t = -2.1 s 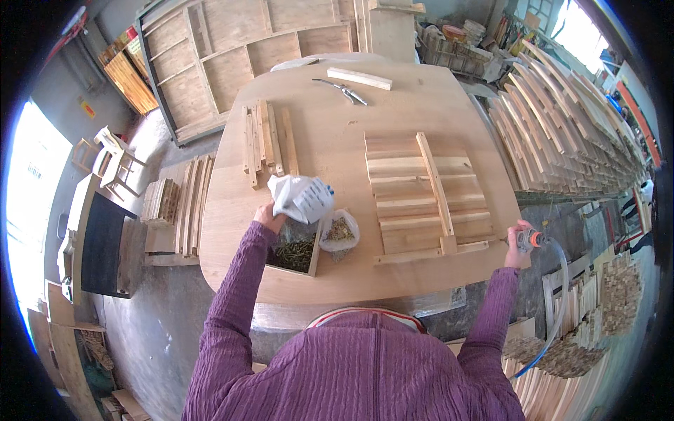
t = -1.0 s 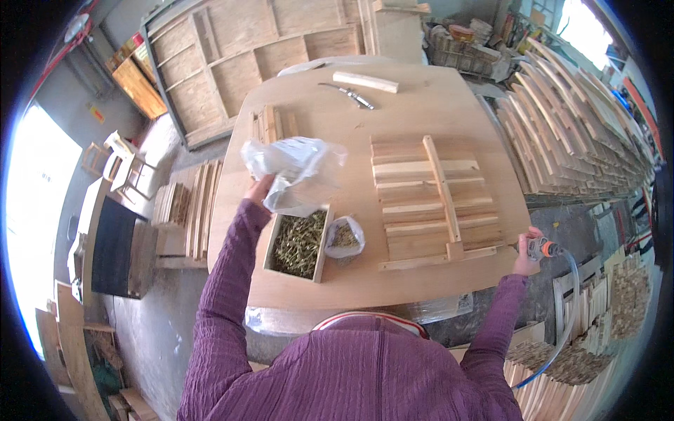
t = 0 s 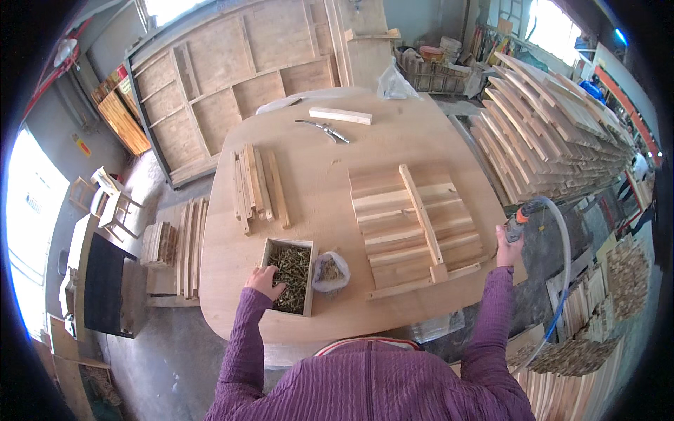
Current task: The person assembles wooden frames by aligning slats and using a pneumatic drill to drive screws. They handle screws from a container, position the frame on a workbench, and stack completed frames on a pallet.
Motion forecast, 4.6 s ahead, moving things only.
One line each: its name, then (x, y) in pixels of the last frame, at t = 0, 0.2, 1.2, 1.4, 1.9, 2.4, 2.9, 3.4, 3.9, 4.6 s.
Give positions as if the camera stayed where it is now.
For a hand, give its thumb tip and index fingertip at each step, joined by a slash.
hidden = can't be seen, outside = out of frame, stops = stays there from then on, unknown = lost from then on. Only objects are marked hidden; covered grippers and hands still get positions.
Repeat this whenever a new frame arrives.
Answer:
pneumatic screwdriver with orange collar: (514, 228) (502, 225) (516, 231) (519, 229) (514, 240) (533, 248) (544, 245) (568, 253) (567, 235) (562, 238)
left hand: (283, 282)/(277, 270) (283, 283)/(278, 275) (260, 265)/(262, 257) (266, 269)/(268, 263) (365, 264)/(366, 263) (428, 261)/(429, 263) (446, 246)/(450, 251) (456, 245)/(463, 255) (346, 253)/(345, 256) (323, 272)/(321, 271)
right hand: (499, 226)/(509, 222) (488, 226)/(499, 219) (499, 229)/(507, 220) (503, 227)/(510, 218) (500, 239)/(507, 230) (533, 252)/(517, 236) (553, 265)/(524, 229) (573, 283)/(554, 237) (589, 259)/(566, 213) (584, 261)/(557, 216)

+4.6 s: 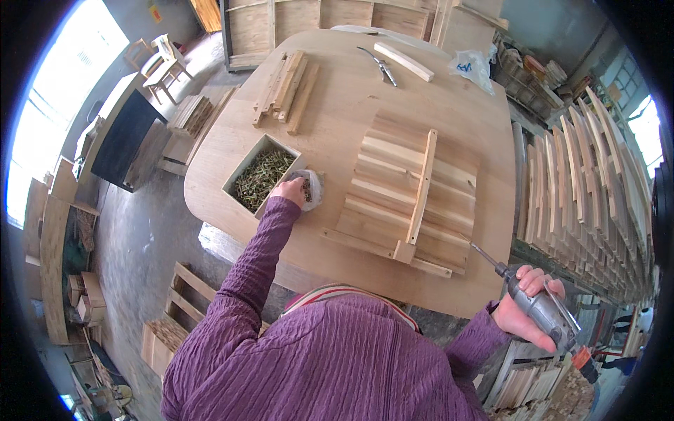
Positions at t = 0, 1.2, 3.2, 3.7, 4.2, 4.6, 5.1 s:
pneumatic screwdriver with orange collar: (543, 312) (501, 308) (458, 213) (458, 220) (495, 246) (499, 289) (497, 288)
brass screw: (467, 241) (414, 246) (418, 235) (417, 239) hidden hidden hidden
brass screw: hidden hidden hidden hidden (392, 234) (406, 239) (399, 236)
left hand: (302, 188)/(302, 187) (404, 243)/(409, 239) (407, 196)/(408, 180) (375, 210)/(377, 205) (387, 226)/(388, 229) (401, 226)/(399, 234) (393, 231)/(398, 243)
right hand: (546, 358)/(555, 282) (501, 360)/(491, 274) (453, 229)/(434, 200) (454, 233)/(437, 203) (513, 274)/(470, 215) (507, 336)/(490, 253) (504, 333)/(485, 253)

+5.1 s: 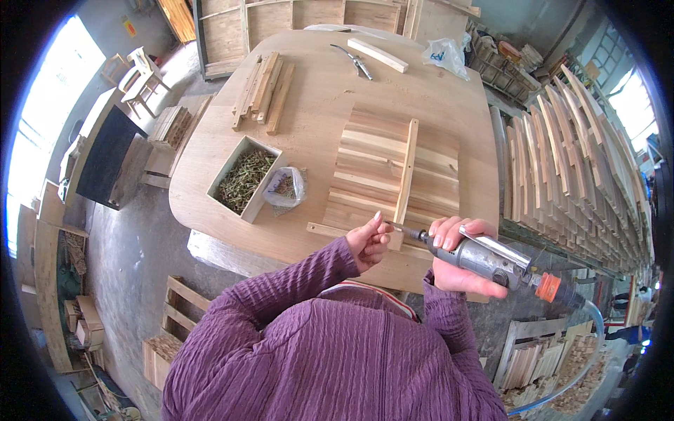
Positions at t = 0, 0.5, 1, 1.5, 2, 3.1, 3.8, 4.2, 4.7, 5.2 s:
pneumatic screwdriver with orange collar: (490, 261) (521, 267) (519, 267) (514, 261) (516, 248) (487, 175) (460, 74) (449, 70) (445, 72) (463, 73)
brass screw: (385, 221) (431, 195) (443, 204) (441, 203) (419, 176) (407, 164) (421, 113) (422, 108) (421, 111) hidden
left hand: (380, 218)/(386, 230) (289, 192)/(284, 185) (287, 186)/(284, 183) (286, 187)/(282, 185) (373, 185)/(375, 183) (396, 176)/(400, 173) (415, 133)/(421, 119) (415, 143)/(406, 122) (415, 149)/(405, 125) (366, 138)/(368, 138)
right hand: (503, 306)/(474, 228) (522, 319)/(520, 231) (522, 316)/(519, 232) (519, 310)/(511, 228) (523, 303)/(512, 213) (512, 215)/(471, 149) (465, 67)/(448, 68) (448, 62)/(435, 69) (440, 65)/(430, 73) (468, 63)/(449, 66)

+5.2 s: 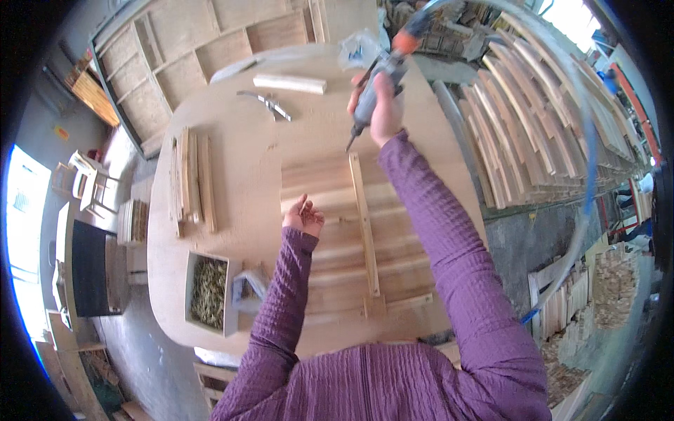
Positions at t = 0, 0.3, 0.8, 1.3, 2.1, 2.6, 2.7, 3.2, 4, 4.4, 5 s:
pneumatic screwdriver with orange collar: (379, 86) (420, 226) (423, 284) (384, 275) (387, 268) (401, 280) (404, 282) (415, 287) (433, 287) (435, 294) (492, 287)
brass screw: hidden hidden hidden hidden hidden hidden hidden hidden (372, 300) (373, 298) (373, 270)
left hand: (302, 198)/(305, 195) (311, 243)/(313, 237) (357, 270)/(362, 261) (412, 302)/(368, 270) (405, 299)/(368, 261) (414, 327)/(393, 281) (415, 324)/(394, 284) (431, 316)/(408, 275) (373, 290)/(369, 281) (365, 280)/(367, 275) (353, 264)/(362, 254)
right hand: (380, 72)/(357, 83) (435, 244)/(381, 218) (430, 308)/(394, 269) (356, 294)/(356, 268) (360, 284)/(361, 265) (366, 297)/(369, 276) (366, 297)/(369, 276) (378, 296)/(380, 279) (409, 295)/(403, 271) (412, 306)/(406, 275) (517, 283)/(492, 259)

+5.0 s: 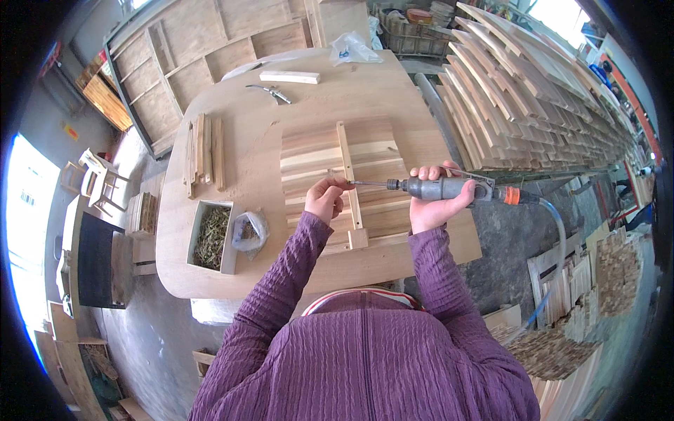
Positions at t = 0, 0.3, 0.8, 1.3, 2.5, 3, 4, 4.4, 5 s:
pneumatic screwdriver with orange collar: (453, 189) (441, 192) (436, 196) (466, 195) (398, 178) (385, 181) (374, 185) (371, 178) (367, 178)
brass screw: (351, 182) (354, 169) (368, 179) (363, 216) (343, 217) (345, 217) (343, 217) hidden hidden
left hand: (338, 190)/(346, 183) (372, 216)/(377, 210) (367, 216)/(346, 192) (362, 217)/(345, 193) (357, 207)/(348, 196) (357, 207)/(349, 197) (356, 208)/(348, 199) (353, 207)/(349, 200) (293, 198)/(303, 196)
right hand: (474, 183)/(447, 165) (472, 188)/(453, 179) (464, 190)/(446, 183) (493, 183)/(466, 172) (377, 179)/(371, 167) (356, 187)/(357, 174) (346, 195)/(351, 178) (346, 190)/(348, 176) (341, 191)/(344, 181)

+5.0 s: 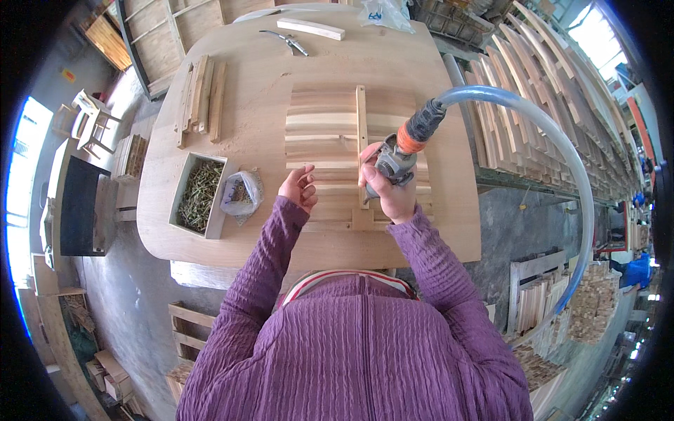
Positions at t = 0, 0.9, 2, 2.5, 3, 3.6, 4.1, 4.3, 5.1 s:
pneumatic screwdriver with orange collar: (395, 161) (398, 155) (406, 154) (421, 163) (423, 163) (432, 163) (479, 205) (501, 200) (528, 221)
brass screw: hidden hidden hidden (365, 208) (366, 203) (370, 197) (376, 141) (384, 102) (411, 170)
left hand: (297, 162)/(309, 161) (405, 179)/(392, 134) (418, 182)/(389, 138) (356, 204)/(357, 192) (363, 205)/(361, 196) (365, 198)/(365, 191) (366, 140)/(368, 135) (373, 125)/(373, 101) (358, 204)/(365, 160)
right hand: (362, 170)/(366, 158) (365, 163)/(367, 150) (366, 165)/(371, 151) (387, 162)/(392, 152) (389, 162)/(391, 152) (401, 161)/(402, 148) (458, 198)/(463, 155) (521, 210)/(517, 165) (546, 227)/(534, 185)

